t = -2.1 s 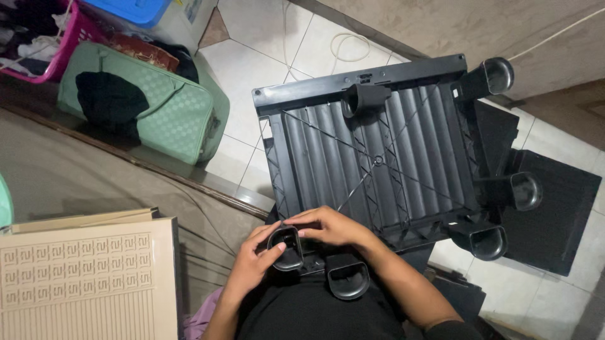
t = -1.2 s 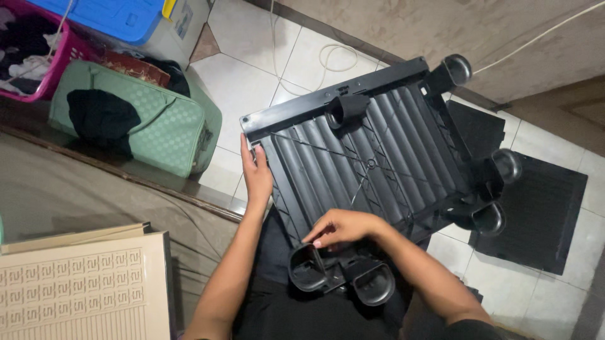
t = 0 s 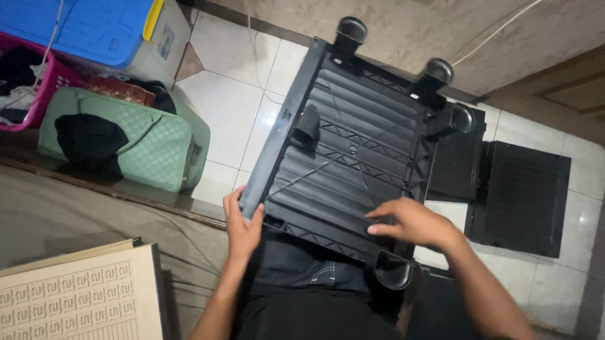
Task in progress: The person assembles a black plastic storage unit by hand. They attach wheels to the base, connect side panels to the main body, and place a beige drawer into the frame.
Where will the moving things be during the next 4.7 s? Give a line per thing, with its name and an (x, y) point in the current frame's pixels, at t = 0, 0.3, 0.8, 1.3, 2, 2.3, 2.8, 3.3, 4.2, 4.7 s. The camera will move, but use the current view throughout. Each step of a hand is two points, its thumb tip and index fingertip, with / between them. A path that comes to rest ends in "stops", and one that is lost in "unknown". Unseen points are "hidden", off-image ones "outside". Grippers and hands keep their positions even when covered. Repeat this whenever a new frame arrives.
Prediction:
black ribbed plastic base panel: (353, 151) (351, 157) (343, 160) (345, 166) (345, 166) (348, 167) (354, 167) (358, 170) stops
black plastic cup-shaped foot: (305, 128) (305, 128) (294, 182) (299, 236) (297, 247) (304, 257) (306, 275) (346, 302) (338, 305) (332, 304)
left hand: (260, 205)/(243, 188) (275, 239)/(253, 224) (275, 255)/(252, 232) (301, 243)/(292, 209) (294, 255)/(290, 223) (284, 255)/(288, 232) (288, 267)/(286, 239) (327, 284)/(331, 262) (326, 285)/(328, 263) (323, 282)/(325, 265)
right hand: (371, 234)/(369, 218) (322, 258)/(322, 235) (308, 179)/(311, 164) (311, 243)/(304, 210) (303, 258)/(296, 217) (303, 267)/(294, 227) (301, 274)/(299, 248) (313, 282)/(306, 259) (305, 279)/(298, 260) (309, 281)/(305, 261)

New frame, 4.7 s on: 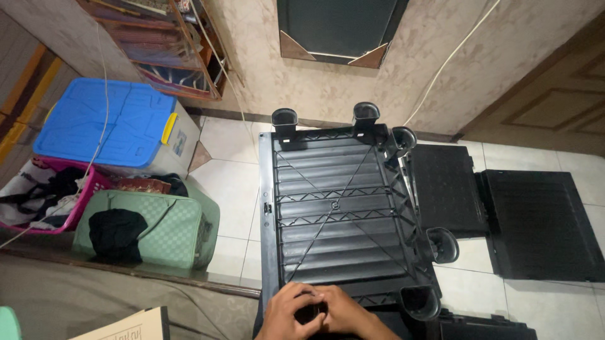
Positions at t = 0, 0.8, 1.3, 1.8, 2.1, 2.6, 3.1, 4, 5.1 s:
black ribbed plastic base panel: (336, 205) (338, 204) (344, 201) (343, 208) (348, 215) (396, 152) (402, 151) (354, 209) (322, 158)
black plastic cup-shaped foot: (308, 312) (353, 314) (361, 309) (348, 275) (391, 232) hidden hidden hidden hidden
left hand: (322, 318)/(320, 300) (369, 321)/(369, 306) (377, 312)/(374, 291) (285, 233)/(276, 219) (277, 223)/(266, 211) (263, 160)/(260, 150) (282, 152)/(283, 151) (264, 205)/(261, 204) (275, 161)/(262, 158)
right hand: (311, 322)/(304, 303) (344, 321)/(341, 301) (366, 313)/(362, 299) (365, 282)/(368, 270) (393, 262)/(404, 251) (556, 178)/(521, 161) (563, 133)/(534, 135) (433, 192)/(451, 193) (366, 149)/(376, 146)

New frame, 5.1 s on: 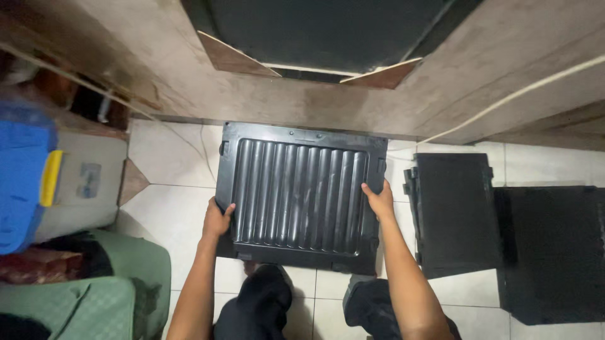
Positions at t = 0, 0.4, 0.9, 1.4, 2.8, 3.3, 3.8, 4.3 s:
black ribbed plastic base panel: (301, 196) (299, 181) (297, 182) (297, 182) (297, 182) (297, 182) (297, 182) (295, 175)
flat black plastic side panel: (457, 213) (457, 213) (457, 213) (457, 213) (457, 213) (477, 211) (496, 205) (484, 203)
left hand: (234, 203)/(215, 195) (252, 205)/(241, 183) (275, 199)/(265, 192) (368, 324)/(367, 303) (320, 302)/(310, 298) (349, 218)/(341, 203) (342, 219)/(338, 195) (347, 221)/(330, 195)
right hand: (363, 185)/(376, 175) (337, 195)/(350, 174) (383, 209)/(392, 195) outside (461, 297)/(457, 311) (441, 252)/(438, 259) (442, 248)/(437, 258) (445, 238)/(434, 242)

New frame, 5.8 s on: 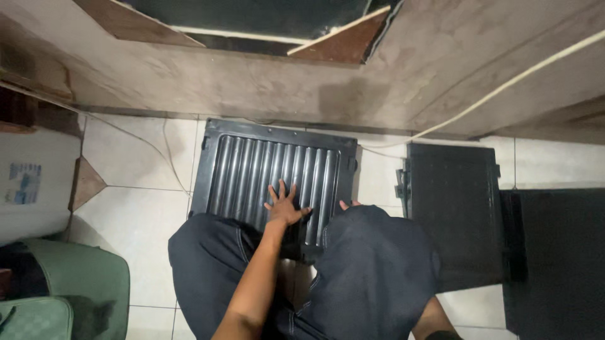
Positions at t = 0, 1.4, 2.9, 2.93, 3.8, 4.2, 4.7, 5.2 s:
black ribbed plastic base panel: (274, 187) (238, 199) (281, 198) stops
flat black plastic side panel: (454, 213) (454, 213) (454, 213) (454, 213) (458, 213) (465, 226) (542, 257) outside
left hand: (310, 210)/(292, 184) (157, 241)/(158, 263) (311, 129)/(284, 114) (315, 131)/(289, 116) (319, 199)/(308, 164) (307, 194)/(301, 175) (319, 181)/(308, 162) (408, 325)/(404, 258)
right hand: (368, 218)/(375, 229) (325, 169)/(333, 169) (339, 241)/(345, 217) (340, 242)/(347, 218) (434, 241)/(459, 250) (431, 246)/(422, 265) (564, 307)/(554, 290) (372, 310)/(383, 307)

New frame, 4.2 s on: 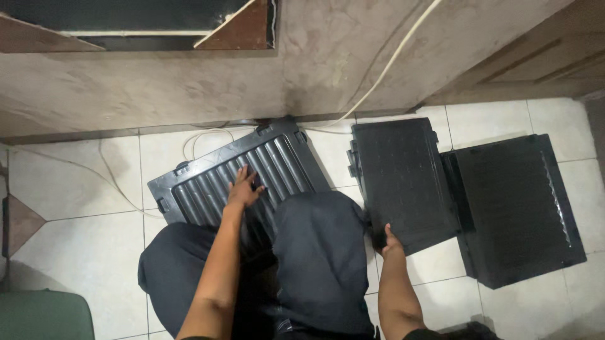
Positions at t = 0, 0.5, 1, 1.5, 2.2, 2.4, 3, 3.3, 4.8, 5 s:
flat black plastic side panel: (405, 184) (468, 198) (421, 249) (286, 201) (167, 146) (174, 144) (172, 143) (176, 144) (168, 140) (170, 138)
left hand: (264, 187)/(255, 170) (271, 171)/(257, 155) (348, 275)/(338, 217) (174, 220)/(160, 223) (94, 177)/(85, 170) (107, 173)/(99, 167) (108, 175)/(102, 166) (112, 173)/(108, 162) (107, 138)/(116, 154) (111, 146)/(122, 162)
right hand: (386, 211)/(383, 231) (496, 236)/(486, 224) (330, 277)/(339, 271) (352, 202)/(403, 184) (264, 95)/(254, 80) (261, 93)/(249, 78) (239, 96)/(228, 83) (249, 101)/(237, 88) (251, 110)/(240, 100) (247, 104)/(233, 89)

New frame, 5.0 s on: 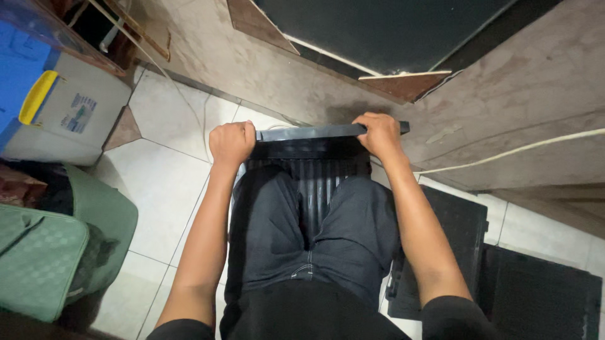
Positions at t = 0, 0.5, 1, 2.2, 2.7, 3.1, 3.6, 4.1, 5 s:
flat black plastic side panel: (310, 142) (313, 138) (316, 137) (313, 153) (295, 157) (255, 152) (255, 139) (257, 139) (263, 144)
left hand: (250, 121)/(246, 134) (250, 110)/(246, 124) (251, 106)/(247, 121) (254, 124)/(249, 136) (226, 141)/(226, 149) (167, 138)/(168, 153) (171, 117)/(172, 128) (171, 113)/(173, 124) (196, 138)/(178, 141)
right hand: (359, 136)/(356, 120) (344, 147)/(341, 150) (341, 143)/(338, 154) (327, 149)/(341, 137) (303, 168)/(318, 145) (272, 182)/(286, 177) (290, 153)/(291, 163) (290, 150)/(289, 159) (287, 144)/(291, 151)

